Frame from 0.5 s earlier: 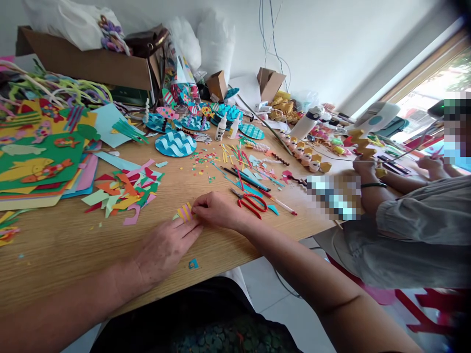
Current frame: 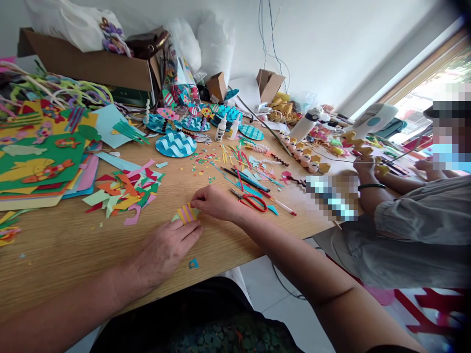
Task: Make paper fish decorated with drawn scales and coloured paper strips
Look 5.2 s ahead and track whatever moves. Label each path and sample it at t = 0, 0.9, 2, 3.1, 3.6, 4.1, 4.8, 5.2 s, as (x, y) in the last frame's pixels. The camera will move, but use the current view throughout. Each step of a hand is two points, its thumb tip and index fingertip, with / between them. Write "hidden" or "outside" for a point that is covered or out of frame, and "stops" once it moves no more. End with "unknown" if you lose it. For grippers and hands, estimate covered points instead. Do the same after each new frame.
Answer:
left hand: (184, 237)/(203, 230) (173, 220)/(192, 215) (181, 210)/(192, 213) (182, 233)/(199, 229) (184, 234)/(200, 230) (186, 234)/(200, 230) (182, 237)/(200, 231) (175, 240)/(199, 233)
right hand: (194, 204)/(191, 210) (205, 216)/(197, 219) (207, 210)/(198, 213) (195, 204)/(190, 209) (195, 204)/(190, 210) (196, 204)/(190, 210) (193, 203)/(189, 209) (198, 195)/(192, 200)

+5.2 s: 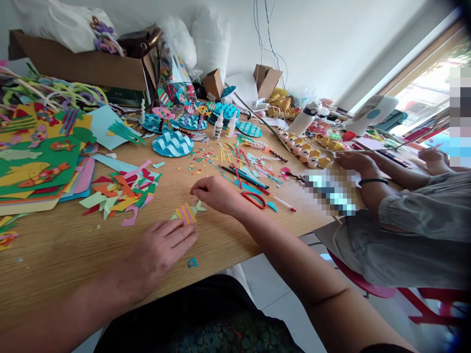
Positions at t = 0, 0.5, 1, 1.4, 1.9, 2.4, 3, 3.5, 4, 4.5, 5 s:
left hand: (173, 240)/(197, 232) (165, 210)/(187, 207) (170, 207)/(189, 202) (162, 201)/(183, 196) (172, 205)/(180, 199) (168, 207)/(181, 197) (164, 203)/(179, 195) (164, 201)/(178, 195) unknown
right hand: (195, 194)/(189, 199) (200, 218)/(189, 219) (200, 221)/(191, 222) (206, 226)/(196, 228) (217, 208)/(210, 210) (246, 164)/(240, 163) (243, 154)/(238, 153) (236, 152)/(237, 152) (238, 149)/(238, 151) (240, 147)/(237, 149) (237, 149)/(233, 151)

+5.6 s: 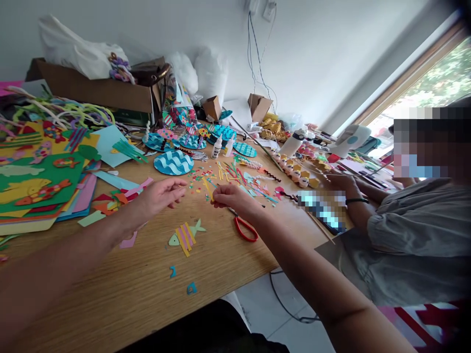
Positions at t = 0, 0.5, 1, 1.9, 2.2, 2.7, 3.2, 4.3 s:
left hand: (186, 192)/(187, 188) (193, 230)/(203, 230) (181, 225)/(185, 221) (177, 223)/(181, 217) (178, 222)/(181, 218) (179, 223)/(182, 219) (177, 221)/(183, 218) (199, 205)/(199, 199)
right hand: (213, 198)/(214, 201) (234, 184)/(231, 187) unknown

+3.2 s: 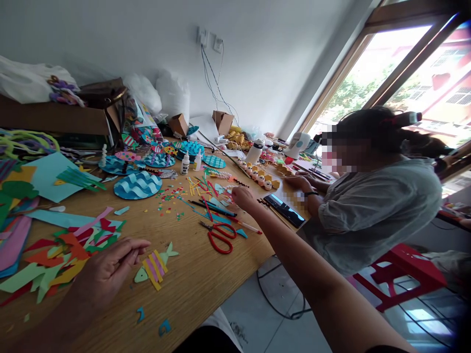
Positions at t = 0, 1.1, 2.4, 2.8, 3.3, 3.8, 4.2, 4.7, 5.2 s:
red-handled scissors: (219, 234) (219, 234) (218, 235) (215, 246) (211, 252) (207, 250) (205, 251) stops
pink paper piece: hidden (219, 197) (147, 218) (170, 220) (181, 220) stops
left hand: (142, 253)/(149, 248) (165, 229)/(167, 222) (154, 224)/(150, 225) (175, 224)/(171, 223) (188, 225)/(186, 222) (191, 229)/(189, 227) stops
right hand: (233, 195)/(232, 198) (223, 198)/(225, 200) (224, 240)/(223, 238) (209, 254)/(213, 254) (201, 251)/(209, 260) (197, 247)/(206, 258) stops

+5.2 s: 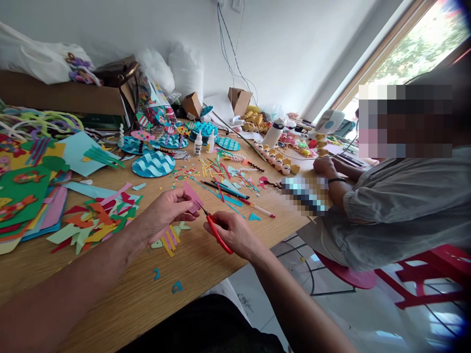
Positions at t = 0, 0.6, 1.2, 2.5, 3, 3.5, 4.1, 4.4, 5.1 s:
red-handled scissors: (213, 227) (213, 227) (213, 226) (216, 226) (216, 226) (216, 224) (216, 223) (217, 222) (221, 221)
pink paper piece: (193, 197) (193, 199) (193, 200) (200, 206) (201, 206) (202, 206) (205, 208) (208, 209) (213, 209)
left hand: (198, 204)/(199, 203) (201, 205)/(201, 204) (201, 206)/(200, 204) (205, 206)/(202, 211) (208, 204)/(205, 210) (209, 204)/(201, 211) (213, 205)/(203, 211) (214, 205)/(205, 211) (219, 205)/(211, 210)
right hand: (203, 223)/(213, 233) (203, 224)/(212, 234) (205, 222)/(214, 235) (208, 224)/(214, 235) (208, 224)/(215, 235) (209, 220)/(215, 232) (209, 219)/(216, 230) (209, 219)/(217, 230) (214, 215)/(219, 227)

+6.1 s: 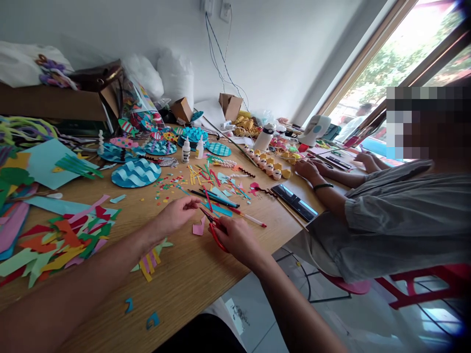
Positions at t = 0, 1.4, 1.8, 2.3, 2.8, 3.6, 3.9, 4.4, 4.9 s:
red-handled scissors: (215, 227) (239, 231) stops
thin pink paper strip: (204, 208) (184, 228) (171, 233) (157, 247) (151, 250) (154, 249) (156, 247) stops
left hand: (202, 213)/(204, 205) (182, 222)/(178, 222) (176, 226)/(172, 223) (159, 236)/(156, 238) (155, 226)/(151, 235) (158, 234)/(155, 239) (154, 237)/(152, 241) stops
right hand: (212, 226)/(217, 235) (193, 235)/(187, 230) (178, 245)/(173, 246) (168, 255)/(168, 259) (170, 245)/(165, 246) (167, 254)/(166, 259) (165, 260)/(164, 262) stops

